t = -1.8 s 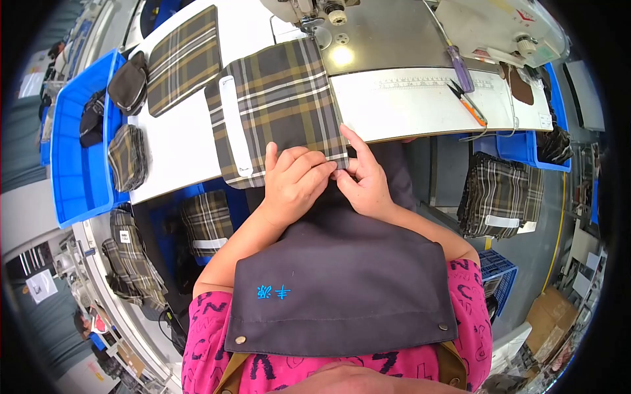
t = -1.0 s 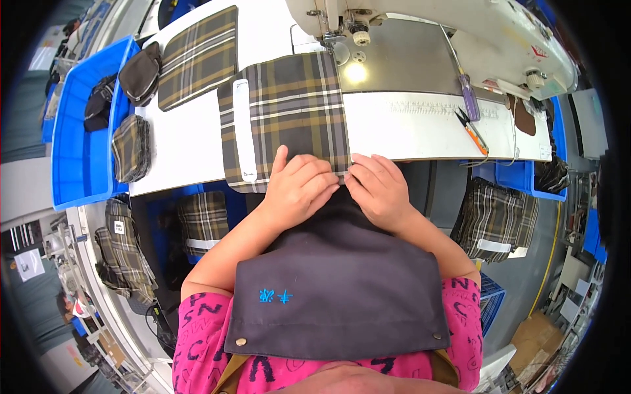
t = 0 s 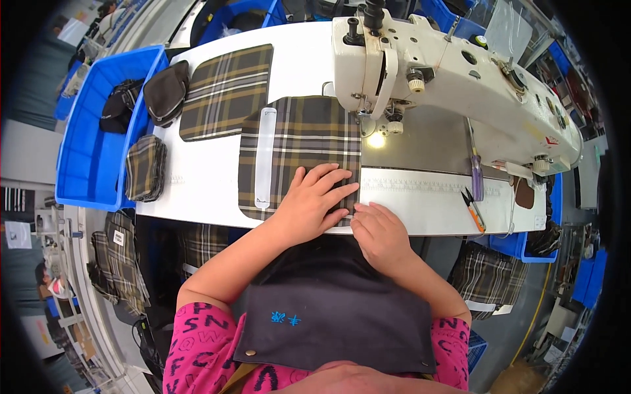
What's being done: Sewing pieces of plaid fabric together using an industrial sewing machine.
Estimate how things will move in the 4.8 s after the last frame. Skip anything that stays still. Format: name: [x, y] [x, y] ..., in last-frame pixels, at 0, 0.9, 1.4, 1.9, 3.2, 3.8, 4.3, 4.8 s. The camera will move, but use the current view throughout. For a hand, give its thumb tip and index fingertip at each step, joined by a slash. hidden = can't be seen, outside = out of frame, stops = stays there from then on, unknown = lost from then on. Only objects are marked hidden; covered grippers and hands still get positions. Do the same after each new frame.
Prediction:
plaid fabric panel with white strip: [300, 158] [299, 120] [300, 102] [300, 85] [292, 82] [275, 179] [215, 240] [211, 249]
left hand: [342, 212]/[355, 186] [345, 171]/[356, 145] [346, 147]/[344, 127] [347, 126]/[349, 107] [351, 113]/[350, 95] [297, 205]/[281, 180] [202, 244]/[212, 241] [196, 269]/[188, 278]
right hand: [356, 233]/[354, 225] [364, 190]/[363, 184] [366, 168]/[361, 155] [370, 165]/[366, 141] [374, 159]/[371, 139] [349, 191]/[344, 164] [285, 228]/[266, 210] [286, 214]/[268, 197]

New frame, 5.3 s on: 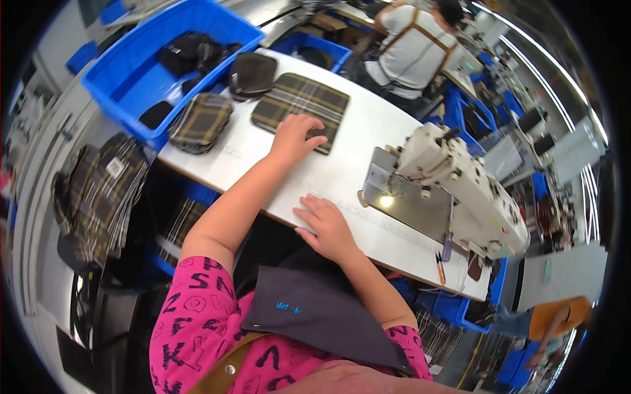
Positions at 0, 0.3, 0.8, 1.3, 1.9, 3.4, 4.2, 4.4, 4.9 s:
plain plaid fabric panel: [302, 108] [302, 108] [305, 105] [328, 160] [333, 198] [338, 214] stops
plaid fabric panel with white strip: [102, 192] [102, 192] [102, 192] [102, 192] [102, 192] [271, 155] [332, 180] [303, 176] [340, 185]
left hand: [325, 138]/[320, 130] [325, 142]/[318, 142] [315, 129]/[311, 131] [326, 208]/[323, 205] [305, 202]/[301, 169] [237, 110]/[255, 104] [330, 203]/[332, 197] [324, 130]/[318, 115] [360, 131]/[352, 132]
right hand: [300, 230]/[298, 211] [299, 231]/[299, 211] [311, 167]/[322, 147] [347, 170]/[352, 164] [358, 217]/[368, 202] [354, 218]/[366, 203] [346, 221]/[358, 204] [345, 219]/[352, 203] [345, 241]/[349, 232]

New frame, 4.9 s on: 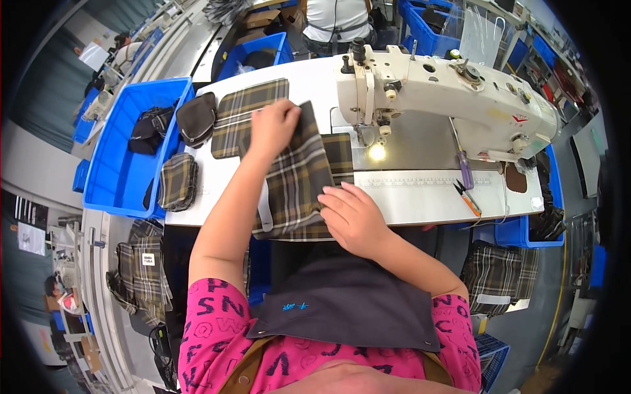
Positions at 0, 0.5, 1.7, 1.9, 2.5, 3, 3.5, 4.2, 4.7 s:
plaid fabric panel with white strip: [291, 175] [307, 195] [309, 196] [314, 198] [316, 192] [316, 193] [322, 187] stops
left hand: [297, 109]/[295, 113] [333, 142]/[330, 142] [342, 158]/[348, 151] [350, 164]/[355, 150] [353, 158]/[356, 144] [353, 160]/[356, 146] [347, 243]/[351, 228] [343, 241]/[354, 232] [346, 242]/[357, 234]
right hand: [329, 222]/[327, 213] [353, 222]/[343, 209] [357, 231]/[348, 217] [363, 233]/[353, 219] [365, 226]/[355, 211] [368, 226]/[356, 210] [375, 248]/[378, 243] [353, 240]/[350, 249] [356, 246]/[353, 252]

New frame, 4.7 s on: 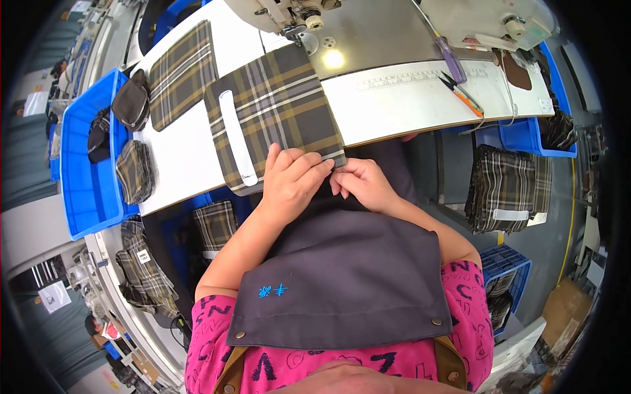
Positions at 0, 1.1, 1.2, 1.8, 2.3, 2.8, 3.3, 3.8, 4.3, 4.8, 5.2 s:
plaid fabric panel with white strip: [275, 117] [267, 102] [268, 102] [260, 80] [253, 63] [249, 48] [248, 41] [247, 41] [245, 38] [265, 113] [236, 180]
left hand: [320, 173]/[329, 161] [317, 131]/[318, 100] [316, 130]/[317, 98] [309, 100]/[309, 72] [302, 76]/[295, 58] [295, 58]/[292, 38] [288, 48]/[288, 33] [290, 48]/[289, 33] [296, 41]/[284, 23] [236, 184]/[240, 184] [209, 221]/[215, 212]
right hand: [335, 174]/[333, 182] [344, 146]/[337, 139] [343, 144]/[337, 137] [334, 112]/[328, 107] [328, 88]/[320, 81] [325, 86]/[316, 65] [326, 82]/[315, 60] [329, 79]/[319, 60] [328, 74]/[323, 57] [304, 136]/[283, 108] [280, 195]/[250, 176]

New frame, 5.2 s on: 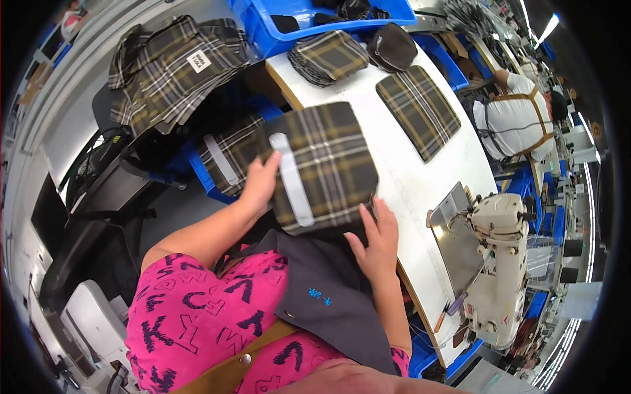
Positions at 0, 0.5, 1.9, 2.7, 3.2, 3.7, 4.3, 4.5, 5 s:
plaid fabric panel with white strip: [318, 166] [252, 152] hidden [251, 149] stops
plain plaid fabric panel: [418, 110] [418, 110] [418, 100] [395, 192] [402, 195] stops
plaid fabric panel with white strip: [177, 76] [177, 76] [177, 76] [177, 76] [177, 76] [171, 72] [169, 72] [172, 70] [208, 53]
left hand: [276, 152]/[281, 151] [217, 145]/[207, 146] [420, 112]/[415, 113] [394, 245]/[410, 228] [307, 67]/[303, 58] [221, 78]/[213, 80] [220, 74]/[211, 80] [227, 74]/[219, 80] [194, 28]/[210, 27]
right hand: [347, 235]/[361, 207] [379, 218]/[394, 198] [397, 157]/[416, 145] [408, 247]/[421, 238] [403, 247]/[417, 235] [408, 247]/[421, 236] stops

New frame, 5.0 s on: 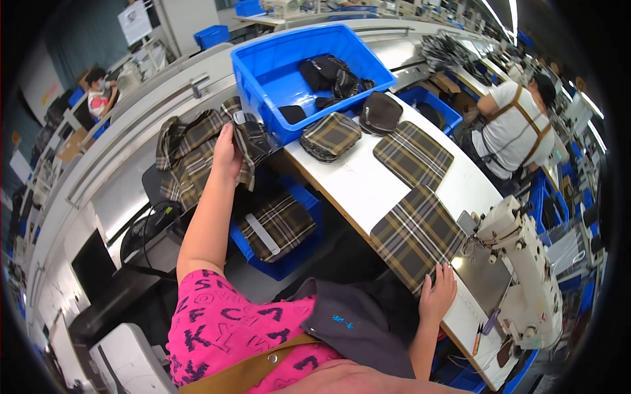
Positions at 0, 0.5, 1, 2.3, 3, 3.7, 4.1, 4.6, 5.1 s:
plaid fabric panel with white strip: [242, 143] [414, 193] [413, 230] [404, 246] [403, 246] [408, 251] [410, 249] stops
left hand: [227, 121]/[239, 121] [407, 131]/[412, 134] [360, 208]/[360, 190] [448, 239]/[445, 235] [448, 235]/[444, 231] [446, 253]/[456, 249] [448, 251]/[458, 246] [450, 250]/[459, 245] [392, 308]/[418, 289]
right hand: [428, 278]/[439, 266] [419, 273]/[433, 262] [418, 274]/[432, 264] [417, 289]/[423, 283] [414, 293]/[424, 283] [413, 300]/[426, 288] [416, 297]/[428, 287] [421, 298]/[431, 286] [397, 310]/[404, 309]

